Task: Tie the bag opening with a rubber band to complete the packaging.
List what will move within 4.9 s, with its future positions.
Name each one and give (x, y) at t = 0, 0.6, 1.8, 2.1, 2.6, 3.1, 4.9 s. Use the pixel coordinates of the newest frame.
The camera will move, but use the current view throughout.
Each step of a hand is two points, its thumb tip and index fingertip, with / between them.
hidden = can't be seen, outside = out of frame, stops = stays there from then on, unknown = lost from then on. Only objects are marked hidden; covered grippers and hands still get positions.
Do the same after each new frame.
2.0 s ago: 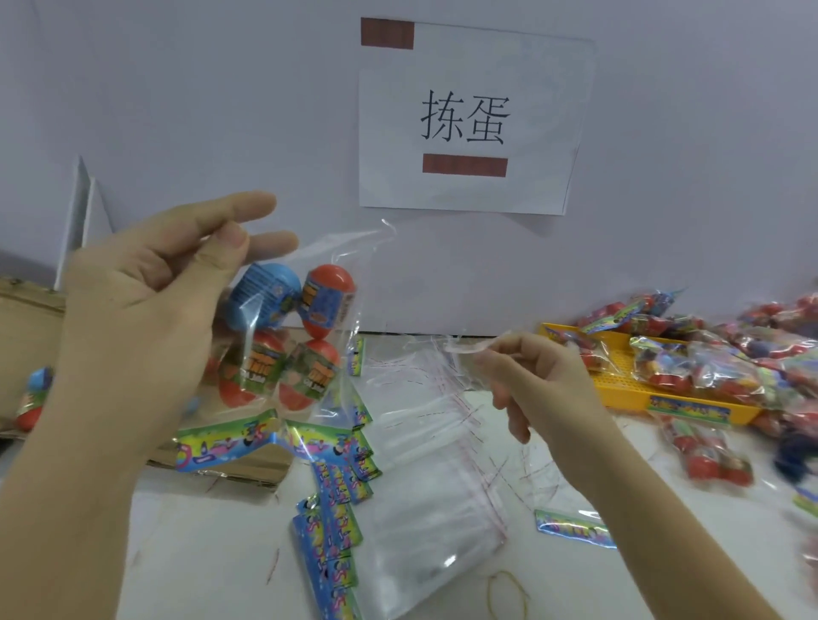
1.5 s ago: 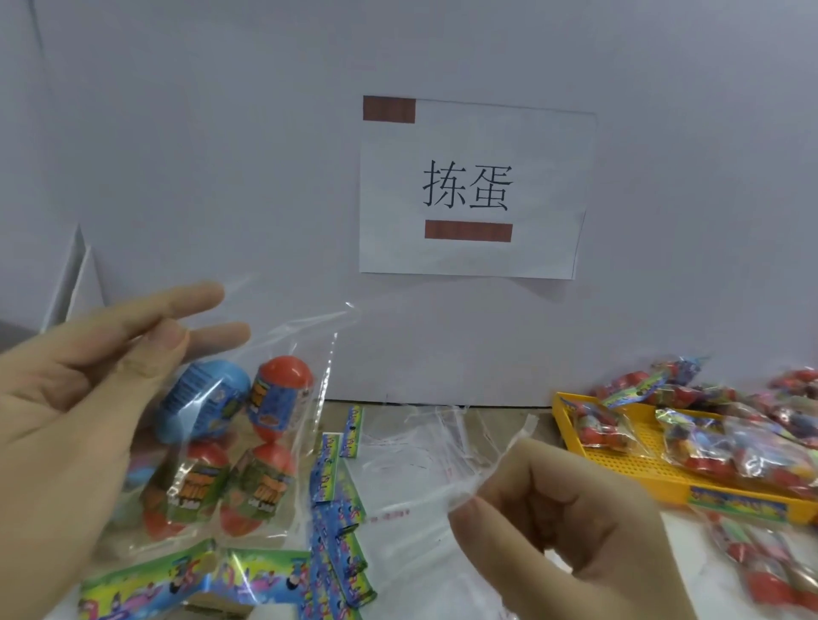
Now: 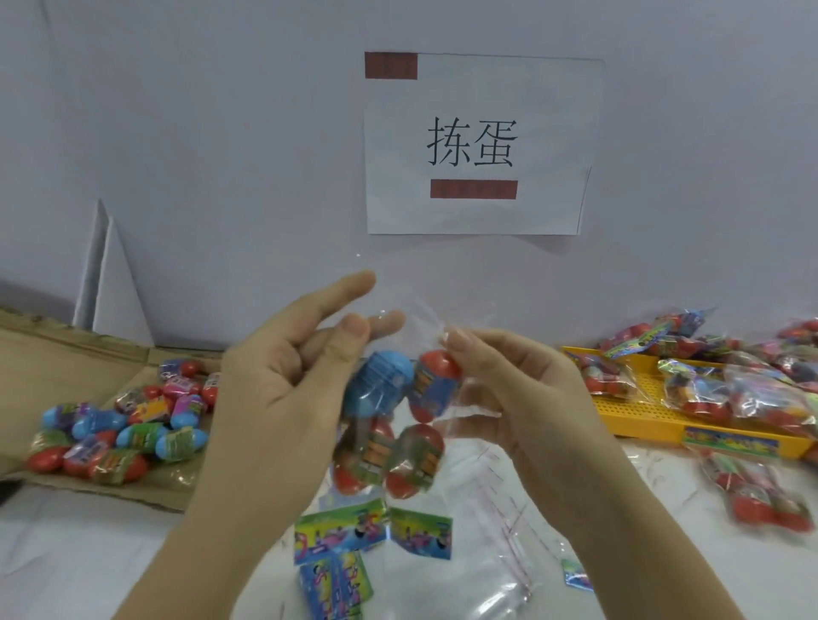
clear bag of four toy eggs: (387, 428) (377, 415) (413, 419) (412, 413) (415, 412) (412, 417) (453, 444)
left hand: (362, 307)/(373, 266) (327, 309)/(353, 279) (346, 316)/(367, 288) (364, 340)/(379, 316) (357, 332)/(385, 313) (353, 337)/(377, 299) (426, 387)/(382, 405)
right hand: (435, 345)/(423, 349) (492, 410)/(486, 388) (483, 335)/(468, 339) (481, 339)/(467, 337) (505, 338)/(487, 317) (510, 336)/(493, 313) (542, 355)/(549, 360)

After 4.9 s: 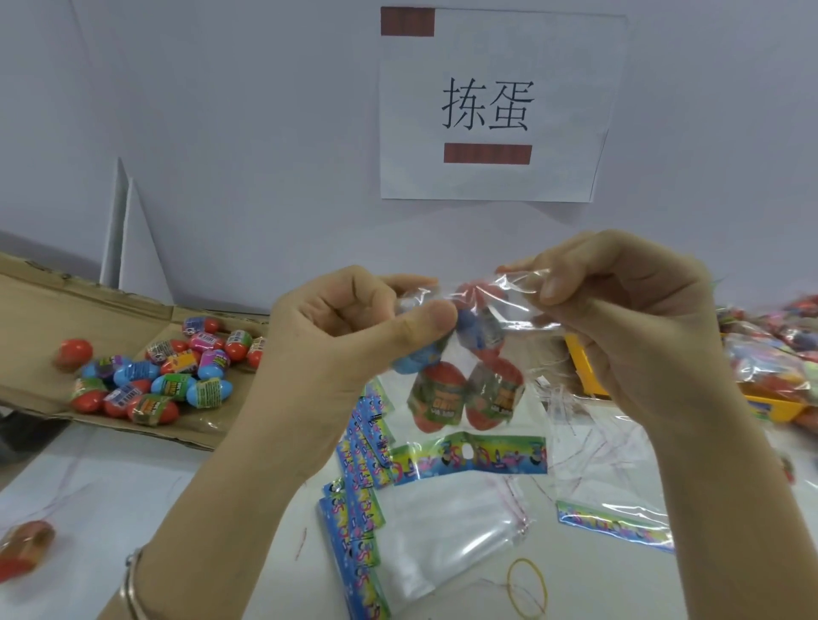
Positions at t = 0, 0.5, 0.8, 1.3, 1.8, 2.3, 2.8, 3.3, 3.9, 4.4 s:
clear bag of four toy eggs: (465, 373) (447, 346) (454, 360) (485, 254) (412, 251) (424, 261) (432, 257) (432, 253) (424, 252) (388, 244)
left hand: (443, 325)/(403, 341) (429, 357)/(393, 311) (454, 389)/(417, 318) (348, 241)/(348, 273) (386, 293)/(409, 275) (407, 312)/(393, 265) (368, 294)/(346, 248) (378, 286)/(387, 288) (376, 310)/(387, 292) (383, 283)/(394, 287)
right hand: (548, 297)/(555, 300) (680, 266)/(677, 174) (526, 345)/(484, 243) (496, 296)/(520, 233) (457, 293)/(473, 225) (462, 325)/(441, 282) (467, 308)/(455, 266) (466, 304)/(458, 260) (475, 303)/(459, 256) (467, 296)/(472, 238)

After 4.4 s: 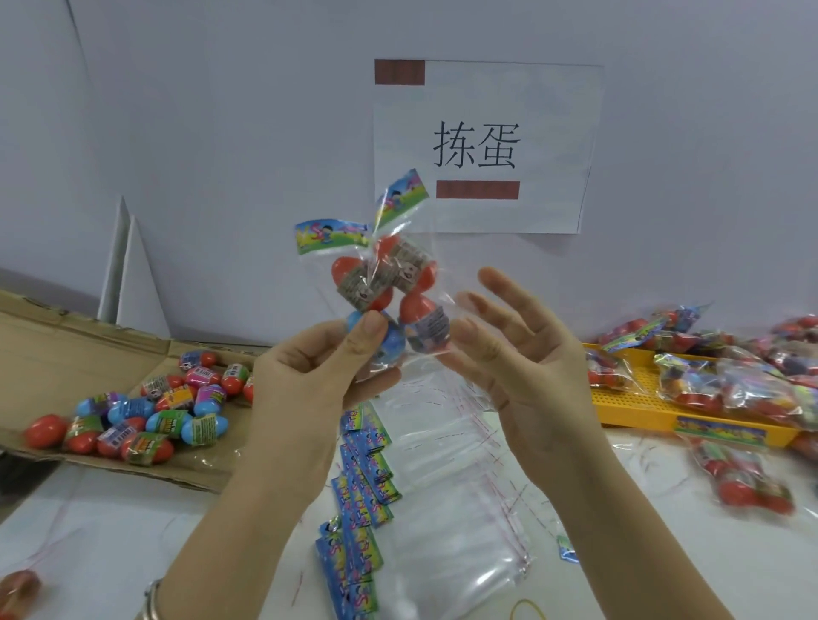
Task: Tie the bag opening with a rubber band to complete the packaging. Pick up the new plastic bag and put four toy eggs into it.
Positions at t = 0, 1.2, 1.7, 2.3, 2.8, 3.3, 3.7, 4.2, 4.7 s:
clear bag of four toy eggs: (383, 288) (410, 344) hidden hidden hidden hidden hidden hidden hidden
clear plastic bag with colorful header: hidden hidden hidden hidden (431, 536) (433, 546) (409, 507) (379, 467) (403, 526)
left hand: (379, 326)/(390, 328) (419, 334)/(410, 316) unknown
right hand: (460, 337)/(464, 277) (439, 353)/(424, 335) unknown

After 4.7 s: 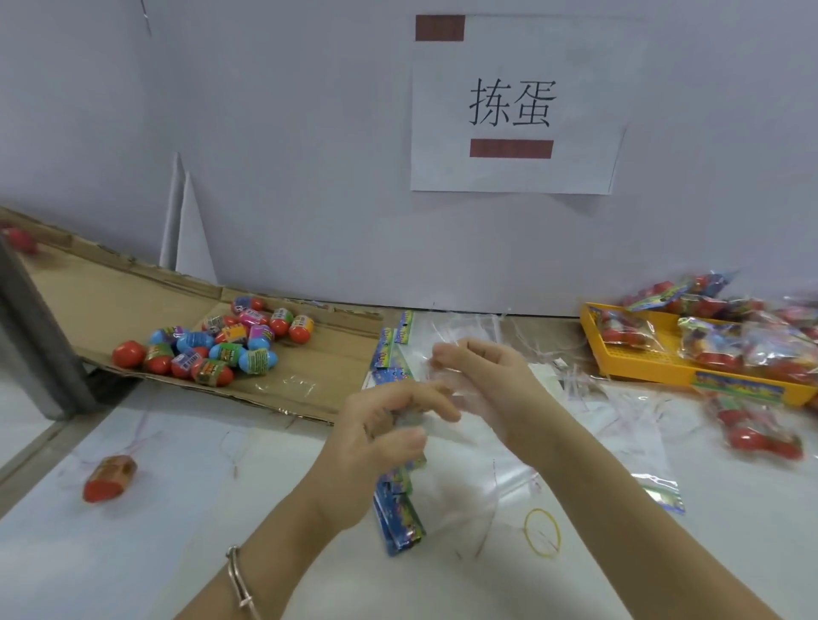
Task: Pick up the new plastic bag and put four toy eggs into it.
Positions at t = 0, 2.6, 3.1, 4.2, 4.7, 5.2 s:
clear plastic bag with colorful header: (441, 415) (280, 357) (313, 326) (367, 413) (362, 379) (360, 360)
blue toy egg with green label: (258, 360) (382, 315) (417, 313) (445, 289) (396, 299) (389, 323)
left hand: (432, 439)/(466, 415) (295, 335)/(284, 331) (345, 343)/(316, 369) (387, 391)/(378, 346) (383, 385)/(371, 328) (387, 371)/(367, 326)
right hand: (425, 353)/(434, 372) (369, 292)/(357, 299) (413, 288)/(385, 304) (445, 257)/(413, 277) (381, 293)/(386, 280) (366, 320)/(376, 299)

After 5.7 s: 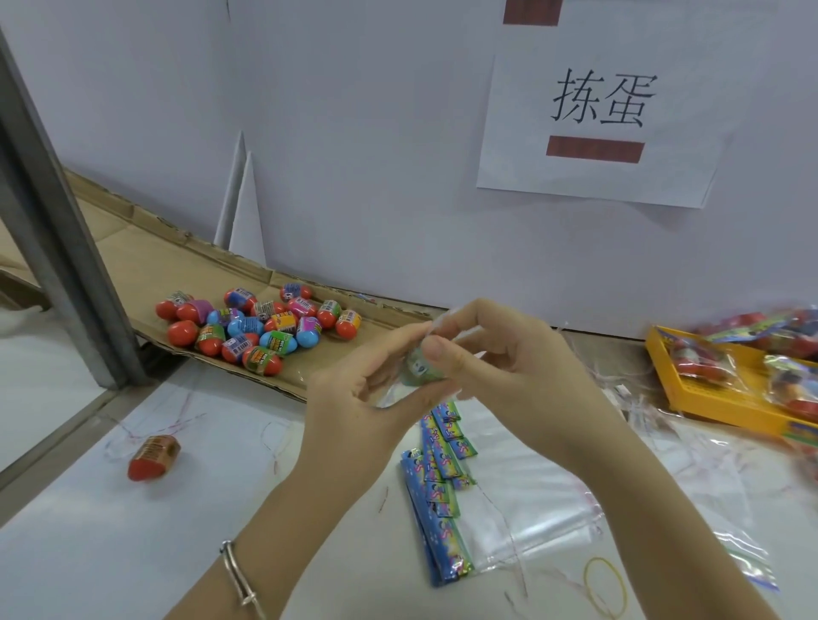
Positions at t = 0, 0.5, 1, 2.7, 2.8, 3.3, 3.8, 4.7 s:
clear plastic bag with colorful header: (415, 377) (403, 374) (414, 362) (342, 323) (358, 322) (436, 362) (450, 372) (440, 350)
blue toy egg with green label: (423, 362) (379, 368) (395, 373) (318, 339) (337, 343) (405, 386) (421, 401) (413, 375)
red toy egg with orange label: (348, 323) (348, 323) (348, 323) hidden (449, 312) (521, 274) (497, 338) (433, 350)
left hand: (455, 379)/(433, 314) (393, 334)/(385, 312) (422, 330)/(430, 340) (354, 333)/(347, 309) (373, 343)/(365, 314) (443, 410)/(428, 342) (457, 429)/(452, 360) (455, 392)/(443, 337)
right hand: (420, 339)/(424, 340) (421, 354)/(449, 286) (398, 381)/(395, 362) (394, 304)/(396, 283) (438, 297)/(435, 271) (504, 289)/(514, 249) (490, 335)/(458, 319) (419, 342)/(430, 311)

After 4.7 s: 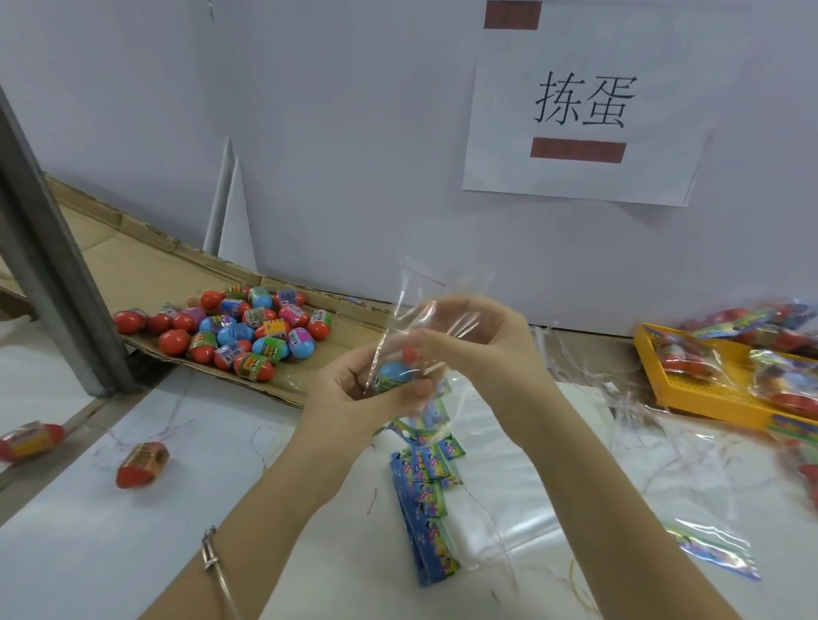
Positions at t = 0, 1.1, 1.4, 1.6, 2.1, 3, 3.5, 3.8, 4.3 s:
clear plastic bag with colorful header: (422, 352) (407, 349) (414, 352) (418, 354) (415, 344) (379, 340) (360, 338) (413, 370) (425, 384)
blue toy egg with green label: (395, 377) (371, 365) (369, 366) (375, 369) (382, 382) (359, 374) (347, 370) (398, 396) (412, 416)
red toy egg with orange label: (415, 352) (417, 372) (406, 386) (413, 390) (417, 367) (398, 364) (387, 363) (429, 395) (445, 410)
blue toy egg with purple label: (300, 343) (300, 343) (300, 343) (300, 343) (300, 343) (378, 312) (414, 297) (494, 249) (445, 320)
left hand: (435, 393)/(425, 339) (411, 364)/(413, 356) (413, 360)/(406, 339) (420, 371)/(391, 324) (397, 350)/(419, 330) unknown
right hand: (402, 344)/(412, 314) (421, 375)/(419, 357) (421, 399)/(421, 367) (424, 413)/(416, 367) (415, 362)/(430, 355) unknown

